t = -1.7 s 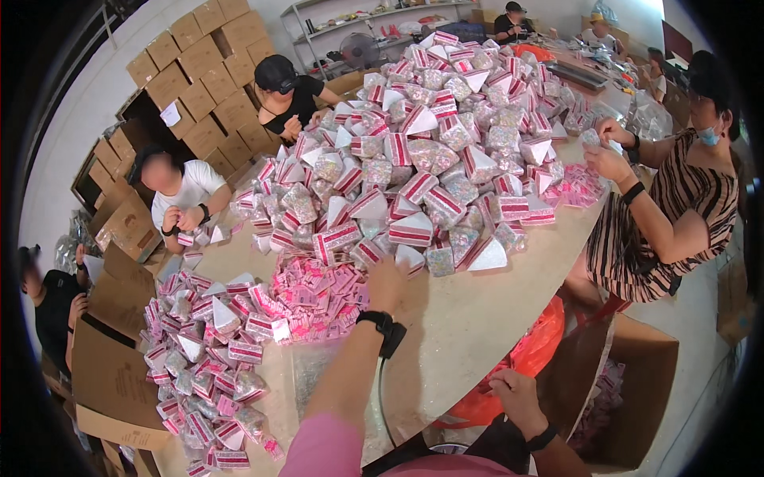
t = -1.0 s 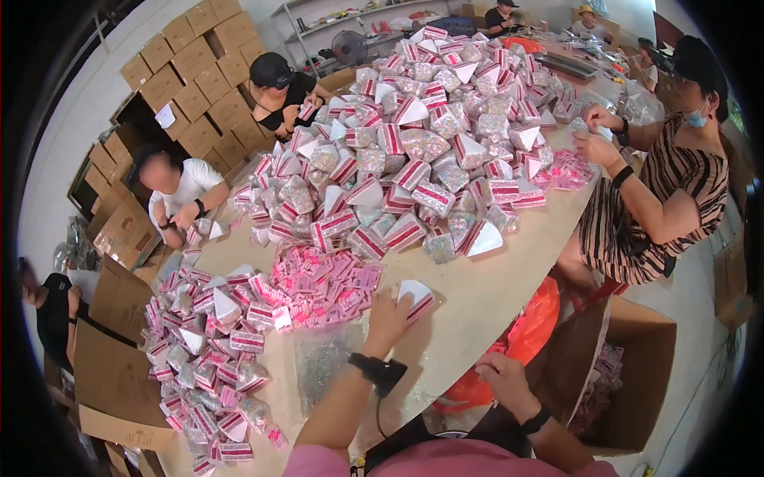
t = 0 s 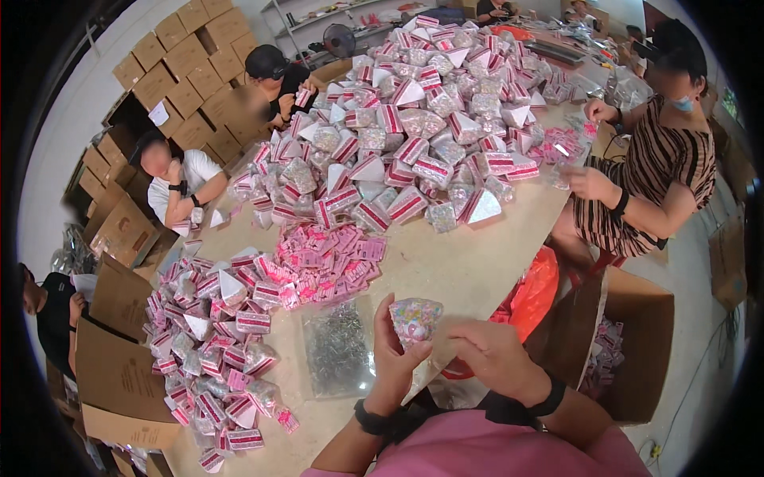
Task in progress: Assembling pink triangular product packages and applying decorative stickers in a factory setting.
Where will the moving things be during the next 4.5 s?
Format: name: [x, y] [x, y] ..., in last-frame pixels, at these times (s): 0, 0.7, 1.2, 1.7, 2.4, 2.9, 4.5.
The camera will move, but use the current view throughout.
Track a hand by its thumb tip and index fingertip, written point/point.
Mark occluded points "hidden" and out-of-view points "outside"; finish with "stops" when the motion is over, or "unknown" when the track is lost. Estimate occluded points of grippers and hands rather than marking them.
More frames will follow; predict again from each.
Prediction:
wrapped cake-slice package: [414, 322] [406, 342] [403, 346] [404, 348] [411, 354] [331, 344] hidden
pink paper tag: hidden hidden hidden hidden [439, 376] [375, 350] hidden
left hand: [432, 343]/[393, 297] [427, 356]/[381, 316] [422, 364]/[379, 326] [421, 363]/[375, 330] [433, 366]/[390, 333] [332, 357]/[311, 337] [316, 349]/[311, 350]
right hand: [454, 345]/[449, 335] [436, 359]/[431, 350] [439, 363]/[433, 358] [441, 361]/[439, 359] [438, 352]/[437, 340] [410, 348]/[406, 335] [431, 371]/[428, 372]

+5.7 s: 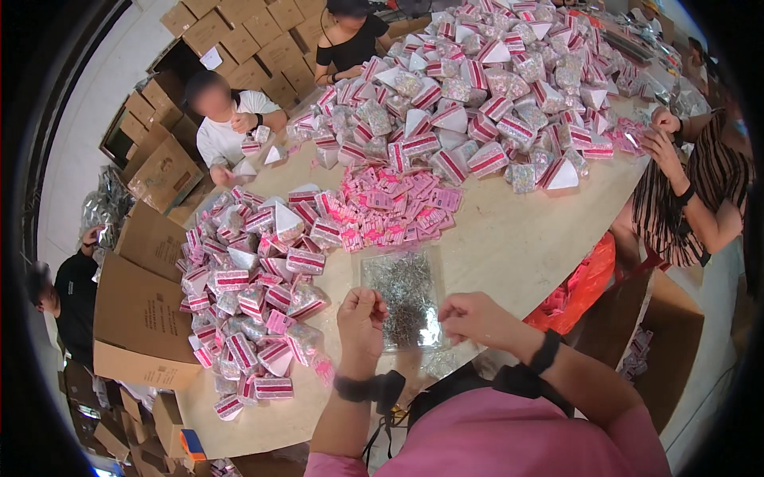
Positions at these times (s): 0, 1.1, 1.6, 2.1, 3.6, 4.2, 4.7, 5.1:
pink paper tag: hidden hidden hidden [473, 231] [533, 310] [543, 335] [530, 338] hidden
pink paper tag: [446, 199] [446, 199] [471, 206] stops
left hand: [366, 289]/[370, 294] [444, 215]/[437, 200] [461, 217]/[457, 210] [473, 224]/[478, 218] [528, 289]/[525, 286] [524, 302]/[523, 280] [519, 319]/[508, 318] [521, 289]/[516, 307]
right hand: [444, 325]/[441, 322] [549, 287]/[548, 289] [562, 294]/[562, 295] [553, 273]/[553, 272] [532, 282]/[532, 283] [525, 296]/[522, 303] [519, 312]/[517, 312] [526, 304]/[526, 300]

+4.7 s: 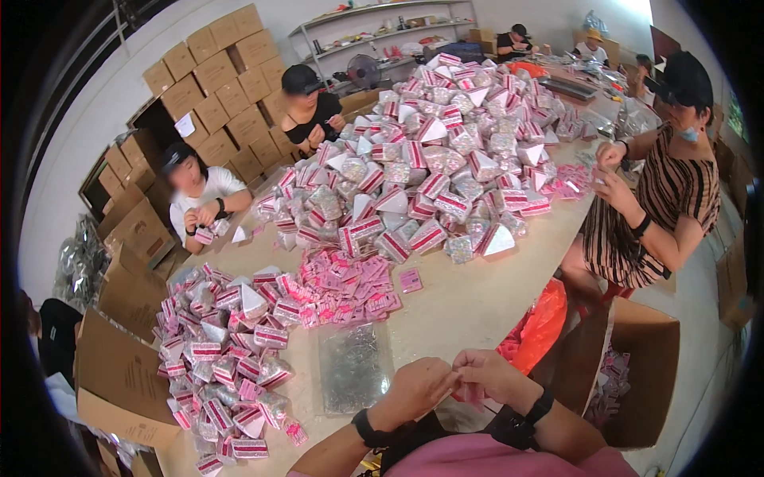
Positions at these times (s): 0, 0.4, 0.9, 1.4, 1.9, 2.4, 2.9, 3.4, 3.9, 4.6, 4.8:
wrapped cake-slice package: [427, 236] [427, 236] [427, 236] [426, 235] [429, 242] [436, 321] [436, 335] [429, 342] stops
left hand: [455, 377]/[445, 377] [455, 351]/[453, 367] [445, 279]/[441, 286] [430, 253]/[419, 233] [436, 254]/[422, 243] [443, 345]/[423, 317] [450, 360]/[412, 323] [452, 363]/[405, 331] [452, 364]/[402, 333] [445, 365]/[400, 334] [445, 366]/[400, 333]
right hand: [454, 371]/[454, 371] [461, 363]/[462, 359] [499, 346]/[494, 345] [514, 348]/[510, 348] [513, 346]/[508, 346] [472, 341]/[467, 330] [469, 354]/[461, 345] [464, 357]/[464, 350] [464, 355]/[463, 347] stops

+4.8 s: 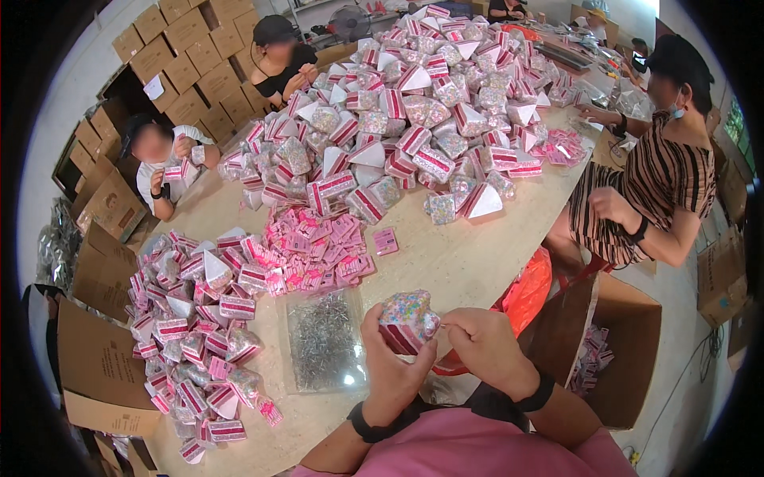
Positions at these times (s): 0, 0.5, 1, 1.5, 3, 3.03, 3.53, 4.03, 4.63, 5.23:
wrapped cake-slice package: [407, 322] [408, 324] [408, 325] [408, 323] [406, 321] [406, 321] [405, 319] [399, 324] [393, 331] [171, 317]
pink paper tag: hidden hidden hidden hidden hidden hidden hidden hidden [443, 368] [164, 298]
left hand: [427, 344]/[377, 306] [429, 343]/[380, 304] [429, 340]/[383, 304] [428, 337]/[386, 307] [421, 338]/[378, 307] [421, 338]/[378, 307] [422, 335]/[388, 302] [414, 340]/[381, 308] [409, 339]/[384, 314] [185, 329]/[174, 322]
right hand: [451, 329]/[447, 324] [444, 335]/[450, 331] [443, 341]/[446, 335] [441, 328]/[445, 327] [439, 334]/[434, 340] [439, 334]/[435, 340] [440, 332]/[442, 326] [431, 333]/[428, 323] [423, 337]/[423, 322] [421, 349]/[416, 347]

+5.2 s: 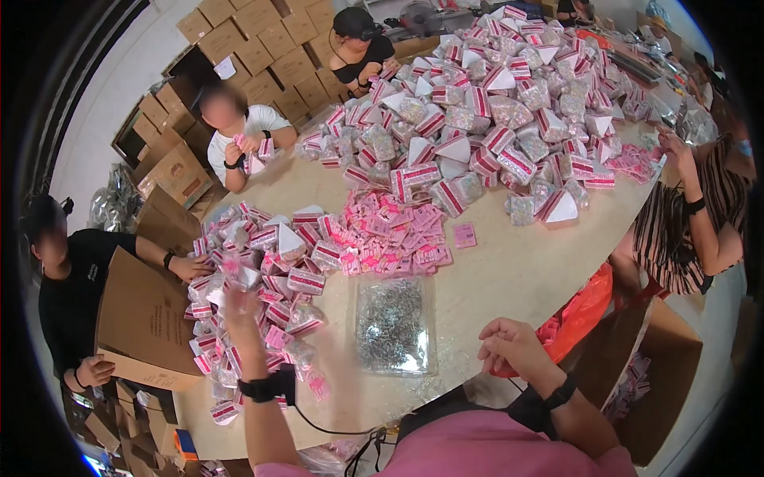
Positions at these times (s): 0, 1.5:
pink paper tag: [234, 262] [335, 298]
left hand: [251, 295]/[240, 287] [378, 323]/[382, 330]
right hand: [487, 343]/[483, 341] [473, 352]/[469, 352]

